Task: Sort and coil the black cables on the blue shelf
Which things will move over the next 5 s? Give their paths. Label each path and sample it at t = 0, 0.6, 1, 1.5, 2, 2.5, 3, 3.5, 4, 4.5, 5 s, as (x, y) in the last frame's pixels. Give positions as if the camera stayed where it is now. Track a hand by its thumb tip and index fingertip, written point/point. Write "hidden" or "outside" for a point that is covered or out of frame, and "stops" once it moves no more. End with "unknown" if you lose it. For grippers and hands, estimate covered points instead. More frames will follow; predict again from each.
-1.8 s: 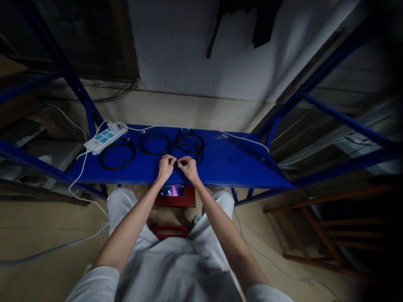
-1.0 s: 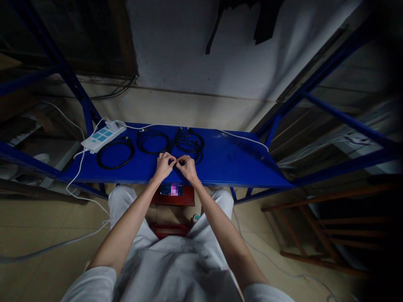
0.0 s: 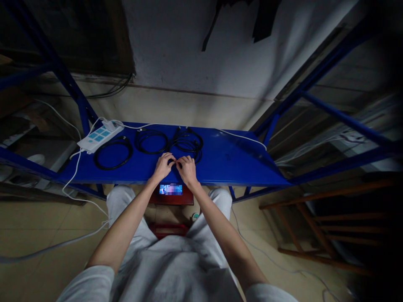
right hand: (177, 162)/(176, 163) (177, 162)/(176, 163) (177, 162)/(176, 163) (178, 162)/(177, 163) (182, 167)/(185, 165) (182, 166)/(185, 165) (181, 168)/(183, 165) (177, 165)/(180, 165) (175, 159)/(172, 160) stops

